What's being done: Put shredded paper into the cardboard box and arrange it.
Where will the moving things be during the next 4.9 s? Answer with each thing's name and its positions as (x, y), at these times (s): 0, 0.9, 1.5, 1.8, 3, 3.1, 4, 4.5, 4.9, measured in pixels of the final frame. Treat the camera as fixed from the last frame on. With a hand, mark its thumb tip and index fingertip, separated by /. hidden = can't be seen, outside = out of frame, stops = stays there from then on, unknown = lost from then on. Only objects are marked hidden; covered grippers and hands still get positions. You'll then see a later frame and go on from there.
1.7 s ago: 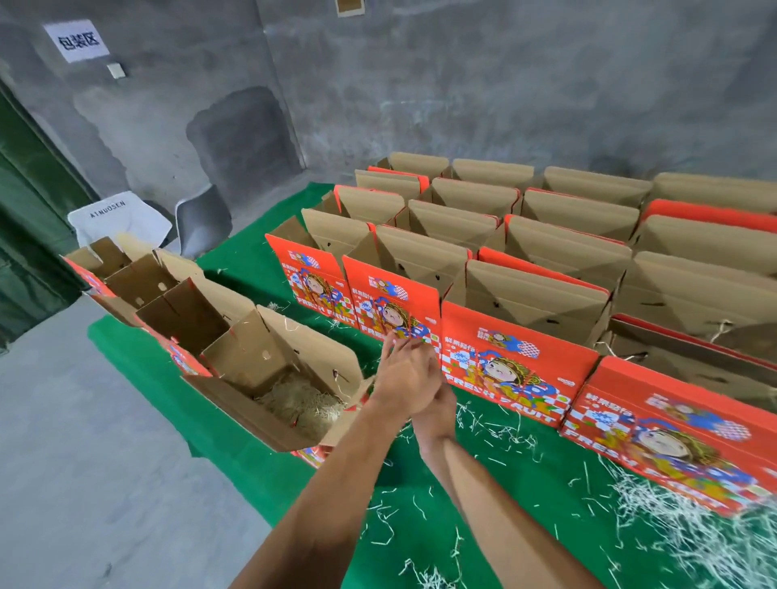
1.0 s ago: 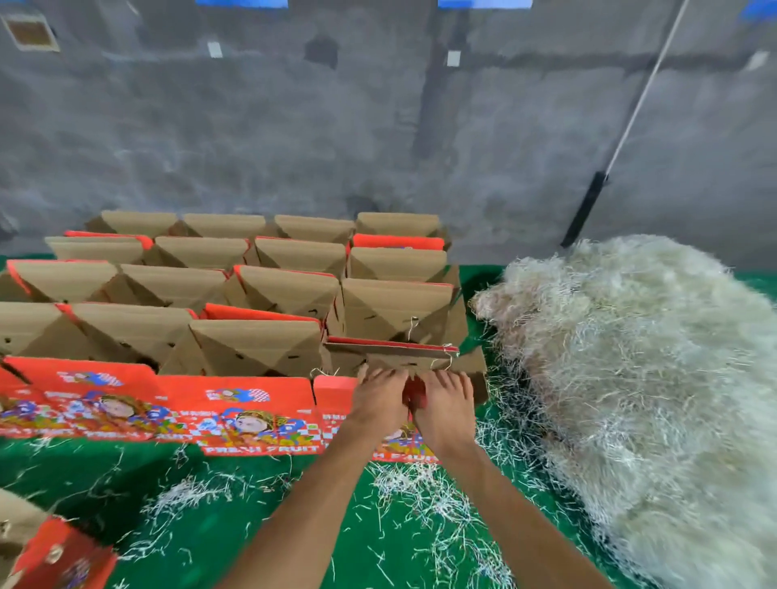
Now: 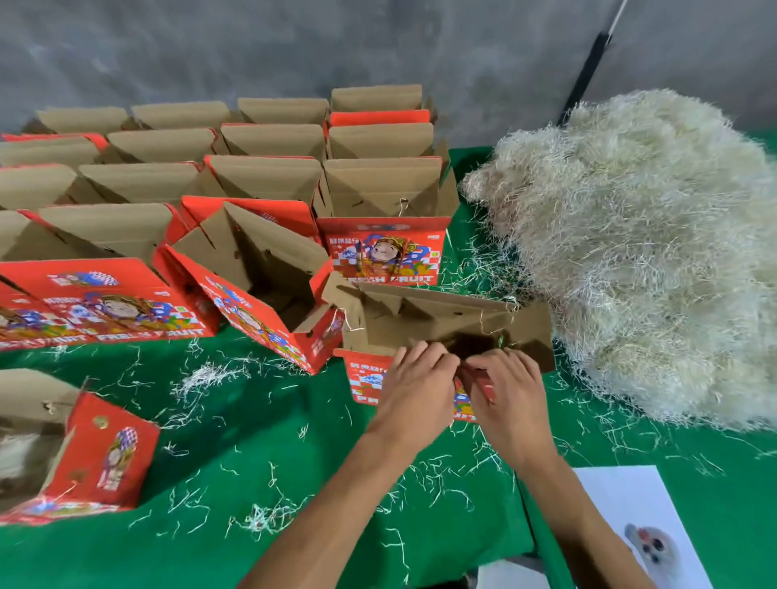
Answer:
red cardboard fruit box: (431, 352) (434, 365) (435, 359) (443, 358) (414, 378) (416, 379) (414, 372) stops
red cardboard fruit box: (261, 289) (260, 283) (238, 281) (249, 278) stops
bunch of shredded paper: hidden hidden hidden hidden hidden hidden hidden (631, 169) (609, 138)
left hand: (444, 379)/(450, 372) (318, 314)/(320, 280) (313, 259)/(310, 257) (406, 263)/(411, 261) (371, 321)/(364, 321) (368, 321)/(364, 318) (694, 238)/(714, 212) (619, 172)/(637, 194) (583, 120)/(593, 147)
right hand: (478, 381)/(472, 369) (479, 352)/(484, 328) (479, 343)/(484, 319) (530, 315)/(521, 322) (481, 333)/(469, 320) (476, 331)/(465, 321) (692, 231)/(748, 211) (636, 179)/(656, 158) (626, 175)/(634, 161)

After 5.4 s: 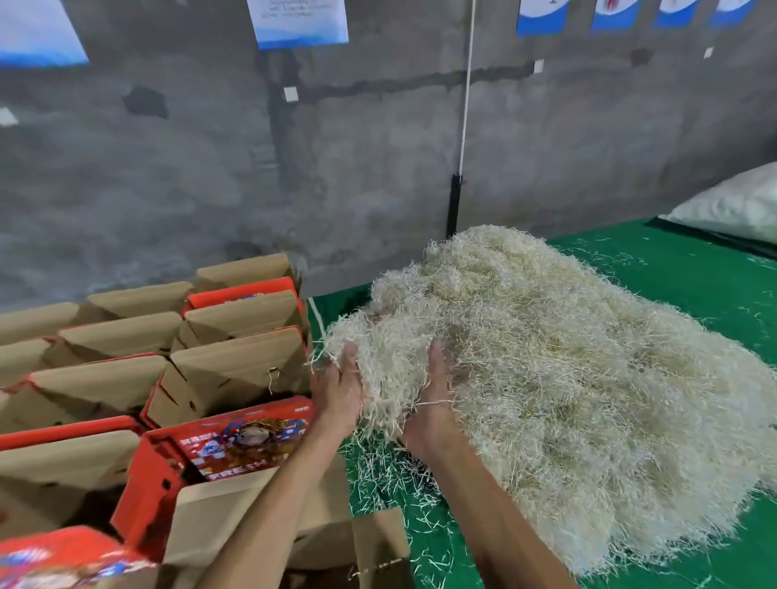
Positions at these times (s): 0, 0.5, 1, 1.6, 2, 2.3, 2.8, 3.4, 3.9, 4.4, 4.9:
bunch of shredded paper: (386, 364) (275, 430) (198, 546) outside (194, 567) outside outside outside (244, 556) (210, 583) outside
left hand: (358, 357)/(356, 376) (197, 432)/(191, 444) (181, 562)/outside (123, 546)/(149, 551) (7, 543)/(32, 527) (194, 565)/(201, 568) (77, 556)/(154, 543) (125, 545)/(139, 553) (123, 544)/(153, 556) (136, 553)/(161, 563) (197, 569)/(207, 570)
right hand: (436, 344)/(405, 339) (304, 392)/(312, 394) (198, 504)/(199, 504) (218, 502)/(216, 526) (346, 477)/(346, 477) (224, 512)/(199, 562) (226, 529)/(230, 548) (182, 537)/(192, 530) (276, 468)/(281, 449) (275, 474)/(286, 533) (223, 544)/(231, 580)

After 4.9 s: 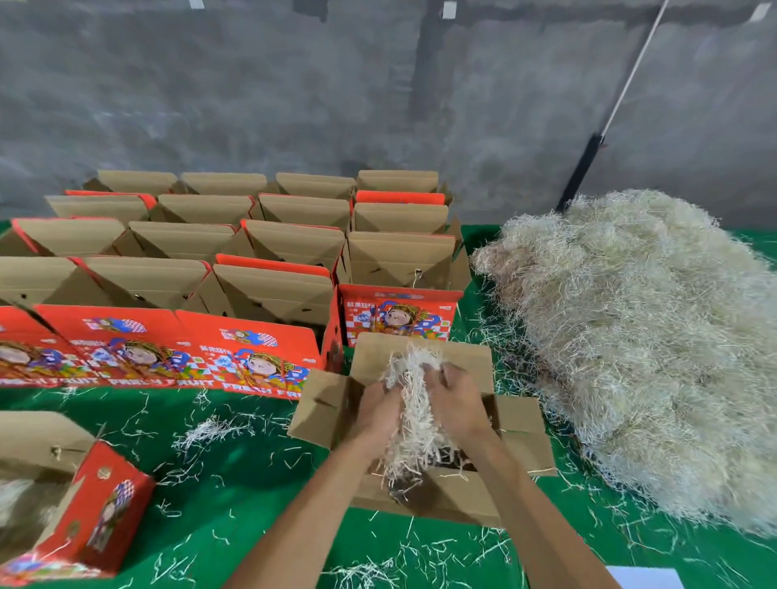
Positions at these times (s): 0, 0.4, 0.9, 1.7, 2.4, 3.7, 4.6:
bunch of shredded paper: (413, 413) (426, 390) (408, 429) (401, 450) (406, 446) (409, 466) (405, 467)
left hand: (400, 378)/(394, 386) (378, 345)/(378, 363) (397, 412)/(378, 399) (369, 453)/(373, 446) (356, 453)/(363, 446) (346, 484)/(343, 483) (357, 481)/(352, 476)
right hand: (428, 365)/(434, 389) (497, 345)/(487, 357) (446, 406)/(451, 401) (429, 457)/(424, 450) (397, 464)/(394, 464) (452, 498)/(452, 487) (439, 466)/(439, 465)

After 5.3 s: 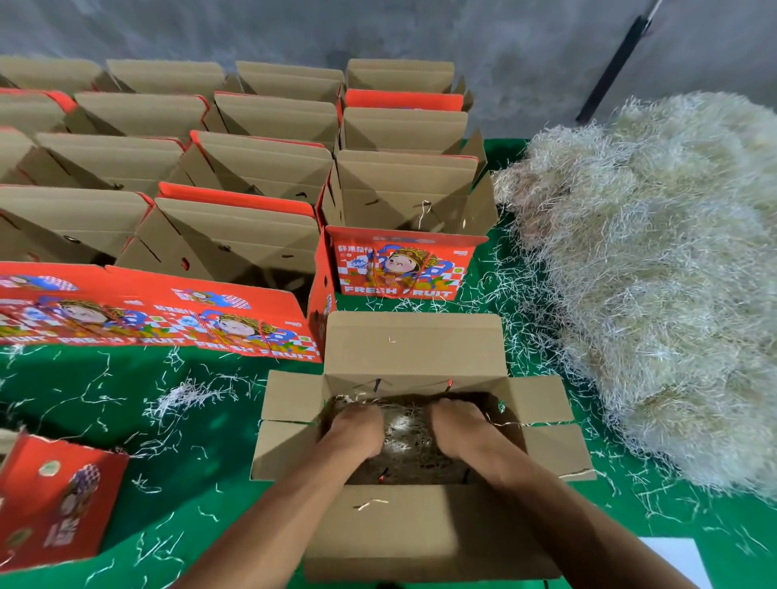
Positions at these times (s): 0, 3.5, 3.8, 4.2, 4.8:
left hand: (362, 439)/(363, 430) (360, 395)/(352, 400) (399, 413)/(393, 432) (410, 474)/(399, 481) (384, 439)/(375, 442)
right hand: (440, 433)/(432, 421) (446, 436)/(441, 439) (415, 427)/(420, 448) (400, 468)/(413, 469) (424, 447)/(426, 443)

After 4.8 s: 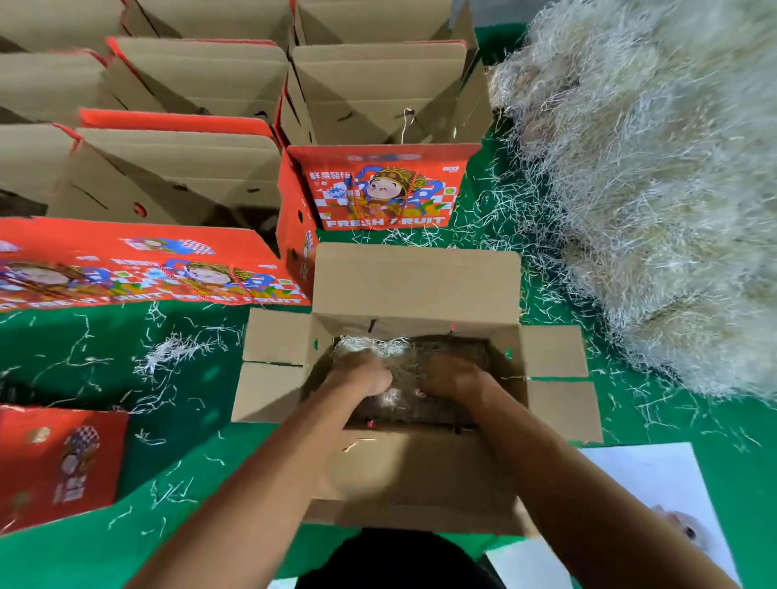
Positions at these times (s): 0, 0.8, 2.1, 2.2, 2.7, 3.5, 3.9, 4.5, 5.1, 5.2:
red cardboard fruit box: (415, 383) (415, 383) (443, 416) (436, 408) (406, 400) (326, 421) (286, 435) (185, 408) (39, 354) (18, 363)
bunch of shredded paper: (407, 379) (410, 375) (438, 405) stops
red cardboard fruit box: (34, 221) (34, 221) (34, 221) (34, 221) (34, 221) (34, 221) (34, 221) (34, 221) (34, 221) outside
left hand: (381, 374)/(372, 377) (393, 362)/(381, 367) (552, 547)/(506, 399) (515, 527)/(497, 434) (458, 431)/(460, 437) (394, 473)/(399, 472) (347, 446)/(369, 442) (255, 394)/(265, 387) (109, 359)/(116, 360) (111, 358)/(92, 367)
right hand: (422, 378)/(425, 373) (446, 348)/(449, 344) (536, 339)/(516, 315) (503, 349)/(494, 334) (473, 342)/(475, 325) (433, 340)/(433, 324) (388, 345)/(382, 343) (326, 296)/(307, 304) (182, 295)/(180, 272) (175, 300)/(157, 264)

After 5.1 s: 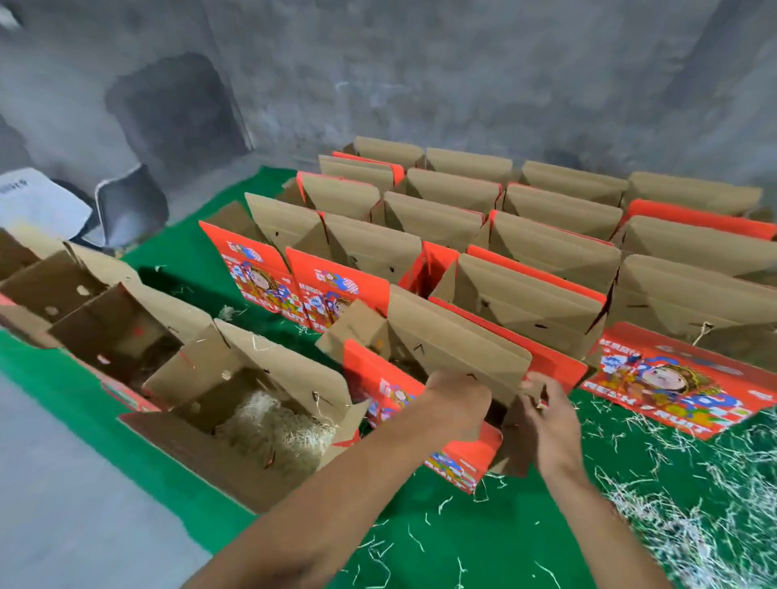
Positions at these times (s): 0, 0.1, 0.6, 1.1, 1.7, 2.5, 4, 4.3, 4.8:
red cardboard fruit box: (431, 391) (419, 390) (397, 386) (331, 333) (265, 321) (296, 324) stops
red cardboard fruit box: (516, 328) (516, 328) (516, 328) (516, 328) (516, 328) (521, 338) (607, 526) (594, 520) (584, 510)
left hand: (466, 418)/(467, 420) (466, 417)/(464, 419) (449, 392)/(450, 385) (362, 337)/(362, 328) (288, 331)/(292, 324) (519, 342)/(523, 345) outside/(590, 572) (589, 531)/(568, 560) (542, 483)/(493, 428)
right hand: (517, 395)/(521, 378) (507, 395)/(512, 366) (485, 379)/(488, 375) (414, 344)/(420, 334) (341, 326)/(331, 325) (566, 364)/(561, 364) outside/(707, 541) (716, 583)/(755, 539) (700, 531)/(701, 512)

